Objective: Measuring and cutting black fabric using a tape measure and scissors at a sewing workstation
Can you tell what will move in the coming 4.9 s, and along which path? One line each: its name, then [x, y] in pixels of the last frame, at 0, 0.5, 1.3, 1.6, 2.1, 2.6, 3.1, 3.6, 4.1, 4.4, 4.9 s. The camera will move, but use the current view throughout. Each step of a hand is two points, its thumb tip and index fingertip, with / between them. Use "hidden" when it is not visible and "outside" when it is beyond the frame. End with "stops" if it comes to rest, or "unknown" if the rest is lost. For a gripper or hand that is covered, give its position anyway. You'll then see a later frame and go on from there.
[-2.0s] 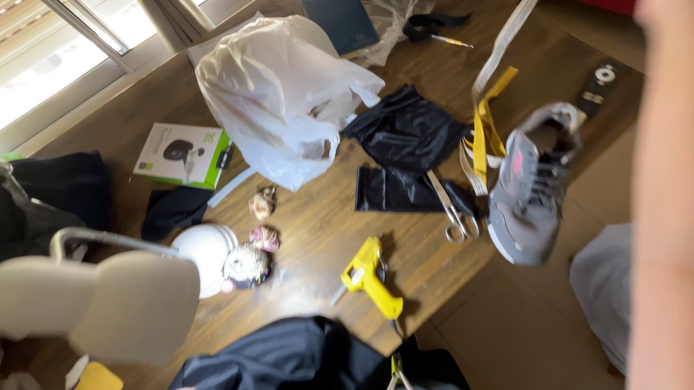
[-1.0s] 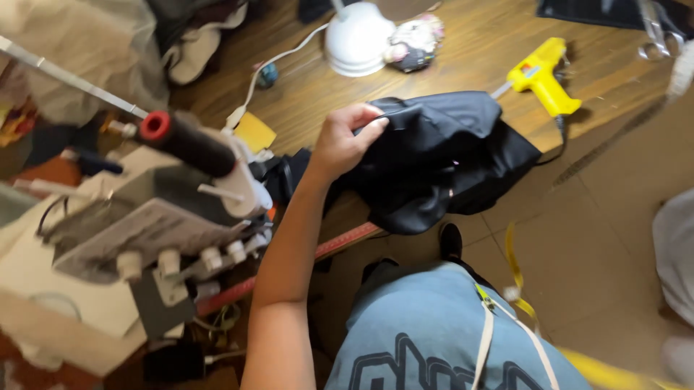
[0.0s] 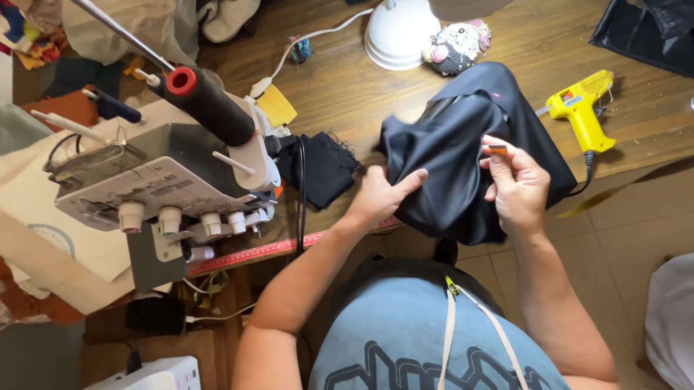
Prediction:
large black satin fabric: [472, 152] [466, 159] [448, 157] [464, 155] [466, 156] [454, 155] [462, 156] stops
yellow and white tape measure: [498, 152] [515, 186] [448, 198] [365, 175] [371, 176] [395, 186] [400, 187] [403, 187] [407, 188] [408, 187] [410, 183]
left hand: [429, 175]/[405, 184] [362, 170]/[361, 170] [362, 175]/[358, 139] [356, 180]/[354, 145] [360, 164]/[360, 143] [351, 161]/[356, 145] [351, 159]/[355, 147] [352, 158]/[355, 144] [353, 157]/[357, 144] [354, 155]/[359, 143] [353, 149]/[357, 137]
right hand: [494, 150]/[488, 145] [496, 184]/[501, 176] [433, 184]/[428, 192] [366, 176]/[367, 177] [364, 184]/[370, 164] [441, 197]/[450, 191] [452, 204]/[465, 195] [459, 206]/[472, 206] [464, 209]/[471, 207] [466, 210]/[471, 209] [460, 208]/[466, 208]

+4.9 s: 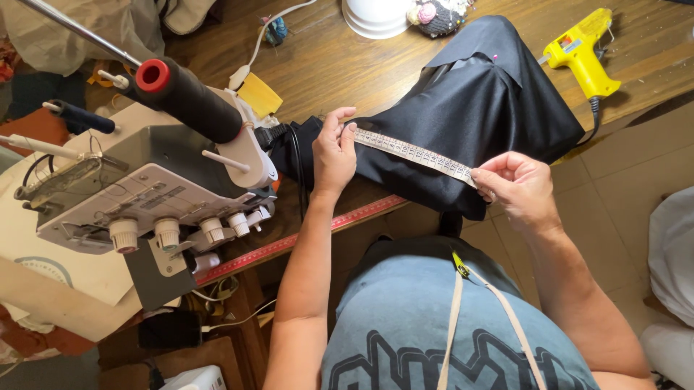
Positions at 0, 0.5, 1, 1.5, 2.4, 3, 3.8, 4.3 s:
large black satin fabric: [472, 119] [475, 118] [482, 117] [478, 118] [538, 125] [521, 106] [447, 146] [445, 150]
yellow and white tape measure: [414, 155] [416, 160] [434, 173] [429, 181] [647, 103] [611, 62] [521, 131] [565, 92]
left hand: [349, 127]/[352, 114] [363, 133]/[350, 116] [428, 186]/[405, 140] [406, 182]/[377, 143] [527, 104]/[471, 117] [490, 115]/[474, 111] [517, 180]/[504, 178] [513, 145]/[492, 125]
right hand: [471, 173]/[477, 172] [465, 185]/[470, 184] [464, 193]/[466, 188] [442, 209]/[459, 193] [572, 158]/[612, 57] [572, 120]/[579, 52] [542, 158]/[536, 128] [616, 87]/[586, 74]

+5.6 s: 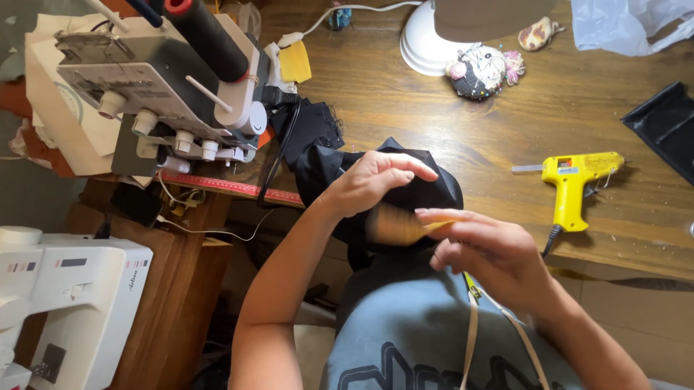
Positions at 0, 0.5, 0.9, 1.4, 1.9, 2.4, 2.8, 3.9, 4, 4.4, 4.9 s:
large black satin fabric: [385, 195] [381, 205] [384, 210] [388, 213] [391, 216] [391, 202] [389, 195] [403, 198] [403, 197] [402, 199] [398, 191]
yellow and white tape measure: [418, 225] [448, 190] [440, 198] [447, 196] [447, 204] [437, 199] [419, 184] [429, 162] [427, 161] [425, 172] [425, 149]
left hand: [410, 173]/[434, 176] [440, 214]/[449, 178] [439, 182]/[444, 167] [442, 186]/[445, 152] [435, 177]/[443, 134] [416, 165]/[417, 139] [387, 125]/[378, 111] [377, 134]/[369, 130] [377, 130]/[368, 127] [375, 131]/[371, 123] [396, 127]/[416, 124]
right hand: [449, 251]/[432, 242] [459, 218]/[453, 191] [461, 223]/[448, 195] [468, 232]/[459, 203] [461, 239]/[465, 229] [436, 242]/[429, 243] [441, 238]/[428, 251] [475, 208]/[474, 198] [469, 201]/[467, 191] [470, 200]/[470, 204] [452, 181]/[452, 181]

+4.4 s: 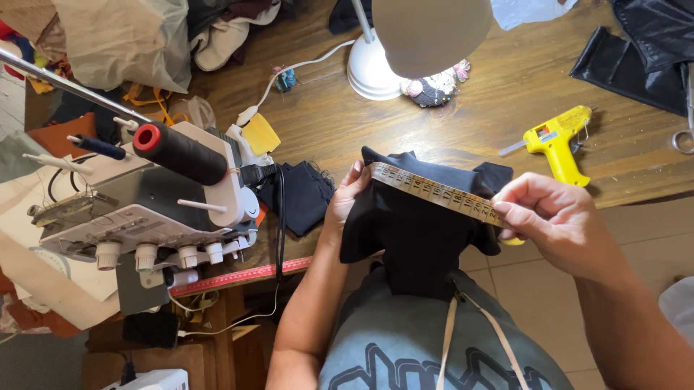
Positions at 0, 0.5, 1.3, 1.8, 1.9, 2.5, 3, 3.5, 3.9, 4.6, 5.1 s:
large black satin fabric: [420, 222] [416, 218] [412, 217] [416, 221] [417, 221] [425, 226] [444, 225] [443, 221] [421, 232] [398, 234] [399, 229]
yellow and white tape measure: [436, 193] [424, 171] [417, 165] [425, 176] [427, 175] [435, 182] [461, 169] [466, 168] [430, 204] [413, 193] [423, 184]
left hand: [367, 170]/[360, 165] [385, 159]/[401, 149] [365, 149]/[392, 143] [373, 166]/[380, 147] [374, 167]/[382, 150] [382, 168]/[378, 155] [399, 169]/[395, 161] [405, 159]/[412, 140] [388, 213]/[372, 183] [328, 195]/[317, 185] [337, 189]/[345, 160]
right hand: [497, 207]/[498, 211] [468, 194]/[467, 193] [458, 181]/[463, 177] [473, 190]/[478, 189] [478, 188]/[483, 187] [482, 192]/[488, 192] [507, 183]/[512, 186] [507, 185]/[512, 188] [488, 210]/[490, 213] [469, 197]/[470, 196] [473, 195]/[476, 183]

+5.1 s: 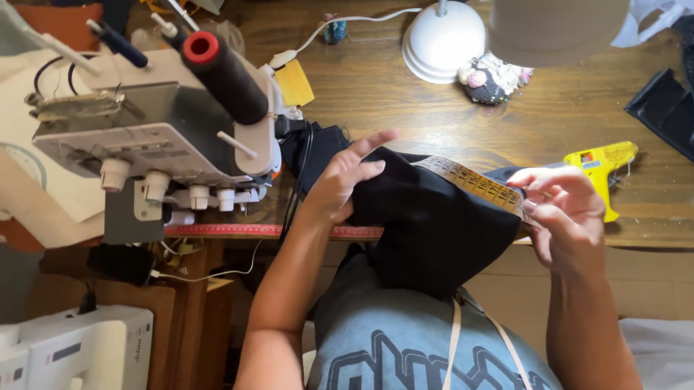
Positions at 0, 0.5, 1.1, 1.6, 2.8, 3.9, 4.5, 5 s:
large black satin fabric: [439, 222] [434, 224] [438, 226] [435, 222] [424, 215] [441, 217] [451, 219] [447, 214]
yellow and white tape measure: [475, 182] [472, 179] [454, 180] [455, 174] [442, 179] [455, 156] [460, 172] [490, 151]
left hand: [383, 165]/[397, 137] [393, 147]/[398, 111] [400, 154]/[410, 139] [384, 182]/[391, 195] [355, 153]/[372, 139] [377, 120]/[369, 106] [393, 120]/[395, 103] [423, 130]/[411, 94]
right hand: [528, 206]/[535, 195] [522, 209]/[524, 204] [526, 209]/[525, 200] [533, 202]/[532, 197] [535, 203]/[536, 197] [539, 206]/[546, 188] [535, 217]/[553, 204] [523, 188]/[527, 177]

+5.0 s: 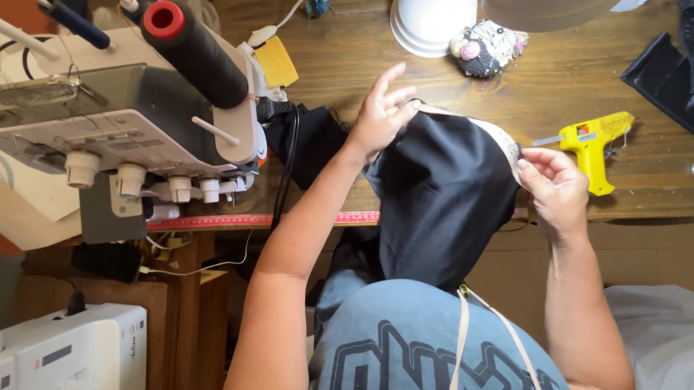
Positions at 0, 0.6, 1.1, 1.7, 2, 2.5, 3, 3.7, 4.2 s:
yellow and white tape measure: [488, 128] [501, 126] [521, 144] [504, 162] [513, 164] [519, 137] [507, 129] [530, 150] [569, 133]
doll-shaped pincushion: [487, 49] [487, 49] [487, 49] [487, 49] [487, 49] [487, 49] [481, 61] [489, 82] [489, 82]
left hand: [418, 108]/[404, 70] [417, 153]/[414, 125] [437, 168]/[434, 162] [391, 141]/[380, 134] [491, 150]/[492, 136] [488, 167]/[485, 136] stops
right hand: [521, 166]/[525, 154] [531, 178]/[529, 173] [524, 197]/[535, 183] [503, 187]/[511, 173] [517, 183]/[523, 176] [513, 61]/[527, 49] [509, 42]/[513, 55] [524, 87]/[526, 86] [500, 121]/[499, 123]

